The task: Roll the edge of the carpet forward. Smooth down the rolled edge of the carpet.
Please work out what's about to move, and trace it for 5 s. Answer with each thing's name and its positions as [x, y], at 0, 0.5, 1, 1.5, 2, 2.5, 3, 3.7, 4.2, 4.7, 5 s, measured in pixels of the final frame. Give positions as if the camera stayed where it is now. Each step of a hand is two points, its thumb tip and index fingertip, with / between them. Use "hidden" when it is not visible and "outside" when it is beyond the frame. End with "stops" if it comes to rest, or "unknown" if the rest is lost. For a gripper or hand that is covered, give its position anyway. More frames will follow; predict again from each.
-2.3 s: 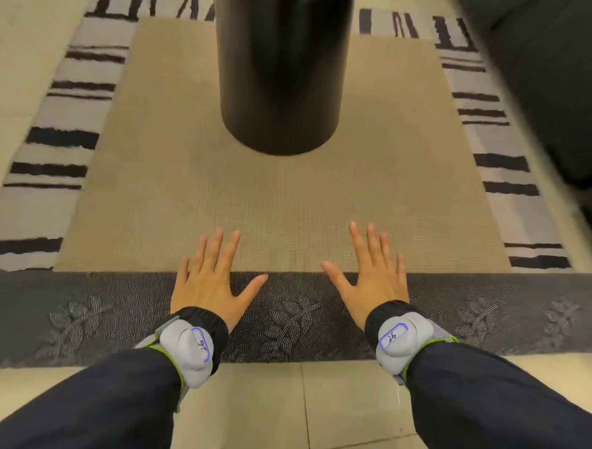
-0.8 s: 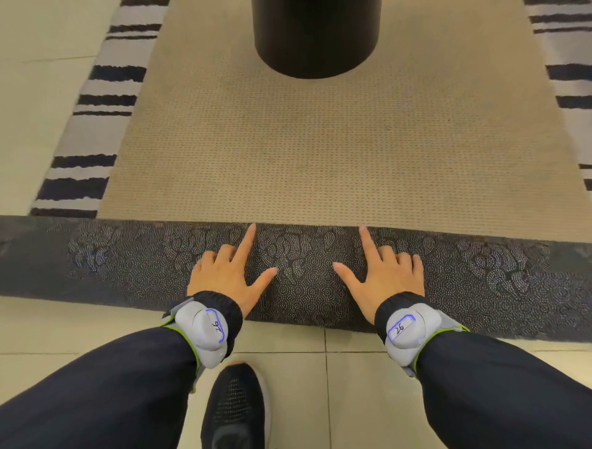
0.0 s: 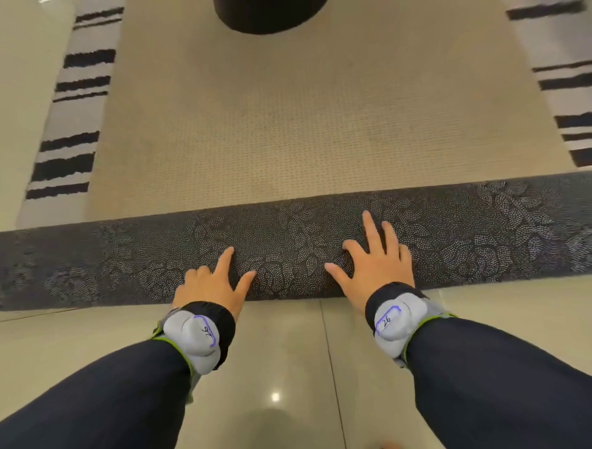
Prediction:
beige carpet with black-and-white striped border: [301, 157] [300, 152] [300, 164] [303, 183] [298, 181] [301, 197] [307, 208] [312, 253] [322, 265] [318, 281] [315, 281]
left hand: [252, 268]/[229, 244] [247, 307]/[226, 303] [244, 342]/[211, 291] [235, 438]/[215, 384] outside outside outside outside outside outside outside
right hand: [328, 265]/[342, 249] [332, 306]/[354, 274] [335, 344]/[361, 292] [337, 441]/[365, 391] outside outside outside outside outside outside outside

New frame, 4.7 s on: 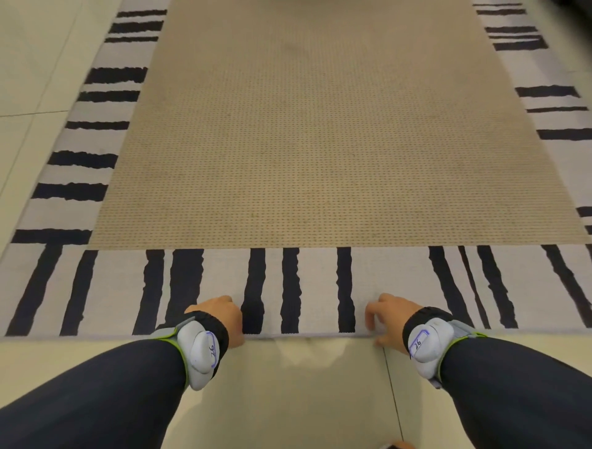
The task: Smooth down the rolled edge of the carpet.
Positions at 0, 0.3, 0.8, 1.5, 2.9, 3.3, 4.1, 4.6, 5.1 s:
left hand: [239, 334]/[231, 324] [274, 298]/[260, 289] [313, 326]/[284, 261] [255, 320]/[221, 253] [312, 315]/[294, 246] [372, 316]/[356, 244] [464, 309]/[451, 238] [465, 310]/[453, 237] [429, 274]/[423, 238]
right hand: [373, 336]/[370, 322] [339, 307]/[352, 297] [318, 321]/[350, 257] [320, 330]/[349, 258] [334, 317]/[367, 262] [403, 300]/[434, 266] [505, 290]/[534, 271] [504, 288]/[537, 270] [481, 287]/[504, 265]

